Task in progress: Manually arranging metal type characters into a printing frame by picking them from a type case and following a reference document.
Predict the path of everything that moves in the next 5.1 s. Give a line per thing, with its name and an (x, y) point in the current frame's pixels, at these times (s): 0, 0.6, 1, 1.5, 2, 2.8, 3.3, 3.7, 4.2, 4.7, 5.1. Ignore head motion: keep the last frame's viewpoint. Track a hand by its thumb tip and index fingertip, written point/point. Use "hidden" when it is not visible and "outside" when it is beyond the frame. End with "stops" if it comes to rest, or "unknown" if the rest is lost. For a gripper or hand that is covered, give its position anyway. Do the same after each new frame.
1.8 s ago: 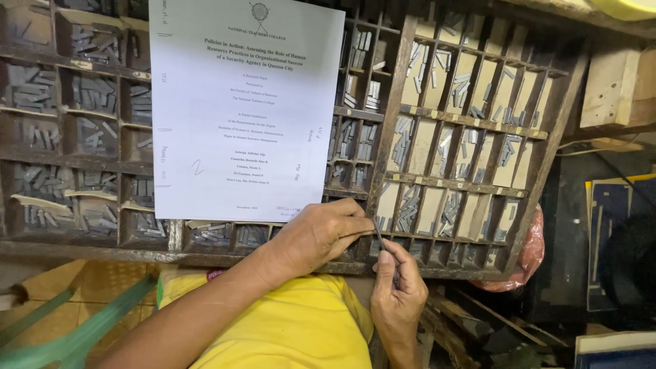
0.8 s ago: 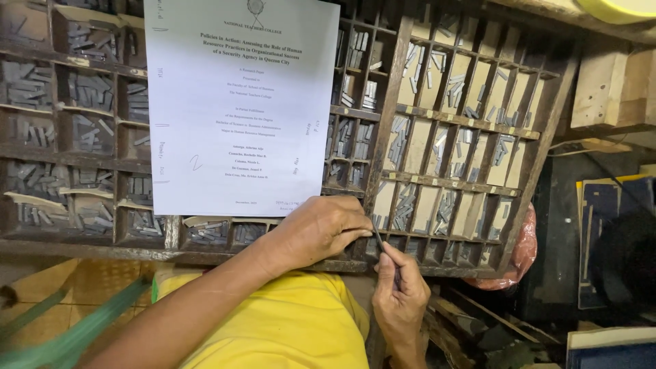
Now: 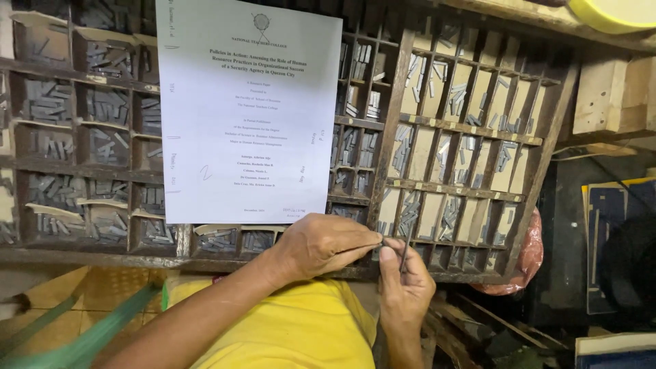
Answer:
metal tweezers: (404, 254) (402, 249) (400, 248) (388, 240) (384, 237) (377, 244) (376, 244) (377, 244) (376, 244) (380, 258) (398, 251)
small row of metal type: (382, 241) (379, 239) (379, 237) (375, 230) (375, 231) (373, 233) (372, 234) (373, 233) (373, 234) (372, 231) (374, 247)
left hand: (372, 248)/(378, 239) (371, 247)/(377, 236) (373, 245)/(380, 233) (366, 233)/(375, 224) (369, 234)/(372, 225) (370, 235)/(370, 227) (370, 234)/(370, 225) (369, 235)/(370, 226) (370, 234)/(368, 227) (368, 235)/(369, 226) (372, 251)/(374, 243)
right hand: (386, 252)/(388, 239) (379, 250)/(382, 244) (381, 248)/(382, 239) (385, 253)/(380, 233) (385, 254)/(385, 229) (375, 258)/(382, 238) (374, 258)/(381, 241) (376, 261)/(383, 244) (375, 262)/(383, 245) (375, 277)/(383, 260) (399, 270)/(392, 251)

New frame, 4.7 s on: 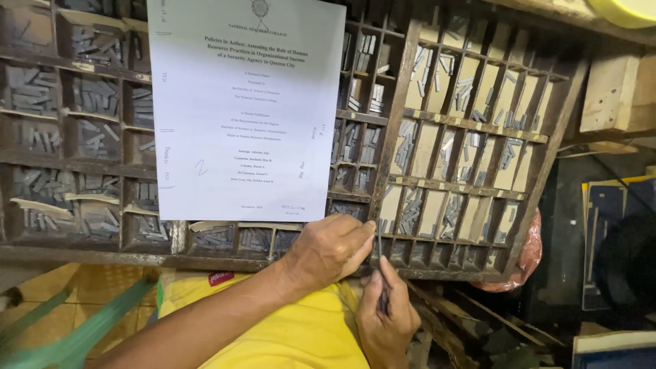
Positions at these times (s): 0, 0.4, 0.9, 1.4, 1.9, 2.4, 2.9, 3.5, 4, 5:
metal tweezers: (381, 258) (400, 252) (392, 250) (390, 251) (382, 248) (377, 246) (382, 243) (379, 244) (383, 286) hidden
small row of metal type: (374, 232) (377, 249) (375, 249) (375, 246) (375, 236) (374, 237) (375, 236) (375, 235) hidden hidden
left hand: (370, 236)/(371, 226) (375, 253)/(377, 245) (371, 254)/(377, 245) (372, 250)/(375, 243) (370, 237)/(369, 233) (373, 236)/(360, 243) (370, 235)/(373, 232) (368, 231)/(362, 240) (372, 232)/(363, 240) (141, 230)/(140, 248)
right hand: (376, 277)/(384, 261) (401, 271)/(394, 252) (389, 263)/(384, 244) (394, 266)/(382, 243) (381, 262)/(382, 243) (377, 264)/(381, 244) (381, 263)/(386, 243) (377, 263)/(385, 244) (385, 289)/(384, 275) unknown

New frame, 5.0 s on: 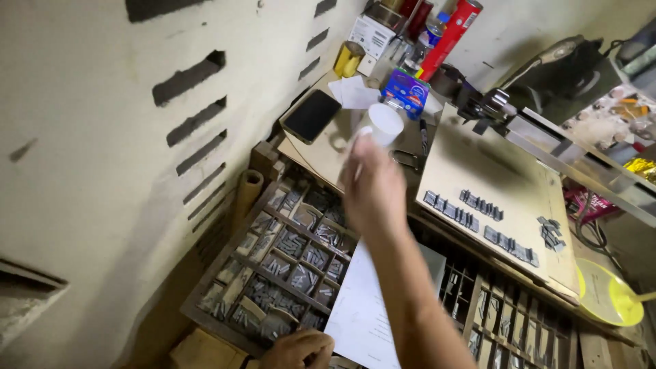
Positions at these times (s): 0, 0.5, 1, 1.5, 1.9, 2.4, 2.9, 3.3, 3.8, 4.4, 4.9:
left hand: (321, 345)/(319, 358) (324, 340)/(335, 330) outside outside outside outside outside/(370, 359) outside outside outside outside/(425, 365)
right hand: (354, 157)/(353, 156) (381, 365)/(377, 362) outside outside (329, 362)/(324, 361) (287, 331)/(287, 342) outside outside outside (540, 354)/(538, 354) (547, 347)/(542, 351)

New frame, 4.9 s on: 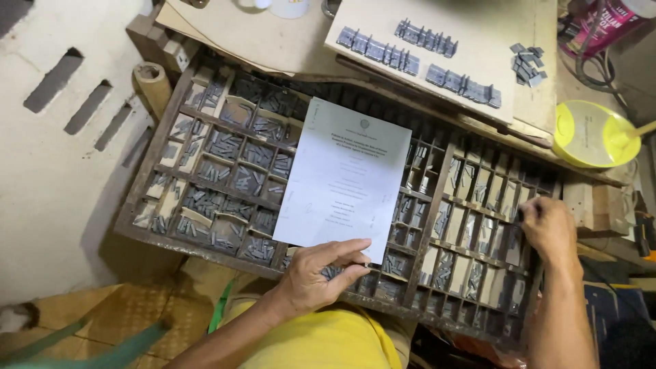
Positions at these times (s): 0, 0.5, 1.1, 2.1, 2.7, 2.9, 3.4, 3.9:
small row of metal type: (365, 262) (370, 274) (390, 289) (369, 263) (362, 261) (367, 261) (374, 268) (374, 268)
metal type piece: hidden (411, 278) (406, 297) hidden hidden hidden hidden hidden
left hand: (365, 273)/(367, 241) (368, 280)/(374, 269) (386, 298)/(393, 274) (364, 273)/(370, 252) (362, 268)/(363, 246) (366, 270)/(367, 246) (372, 278)/(374, 251) (371, 274)/(373, 250)
right hand: (527, 206)/(522, 210) (424, 278)/(422, 269) (420, 298)/(410, 292) (433, 187)/(429, 185) (431, 183)/(430, 176) (428, 183)/(431, 175) (432, 182)/(433, 186) (428, 180)/(431, 173)

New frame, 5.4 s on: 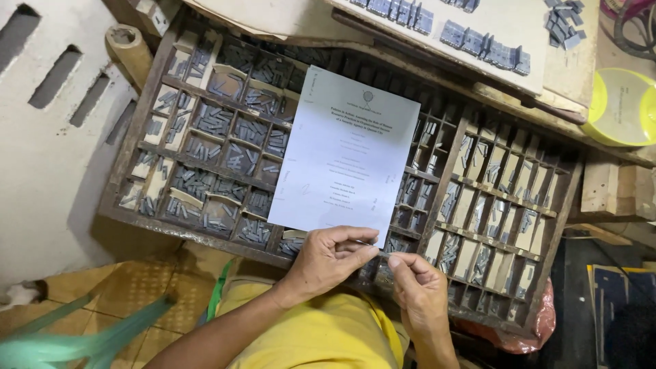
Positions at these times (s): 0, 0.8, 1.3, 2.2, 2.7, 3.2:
small row of metal type: (375, 246) (379, 261) (377, 268) (383, 264) (381, 269) (384, 274)
metal type piece: (386, 256) (386, 264) (381, 269) hidden hidden hidden
left hand: (375, 254)/(379, 233) (377, 269)/(385, 242) (376, 271)/(383, 241) (373, 265)/(380, 244) (371, 264)/(381, 248) (375, 276)/(383, 256)
right hand: (394, 261)/(385, 256) (387, 276)/(387, 257) (384, 276)/(382, 266) (395, 269)/(390, 265) (394, 273)/(391, 261) (391, 281)/(393, 271)

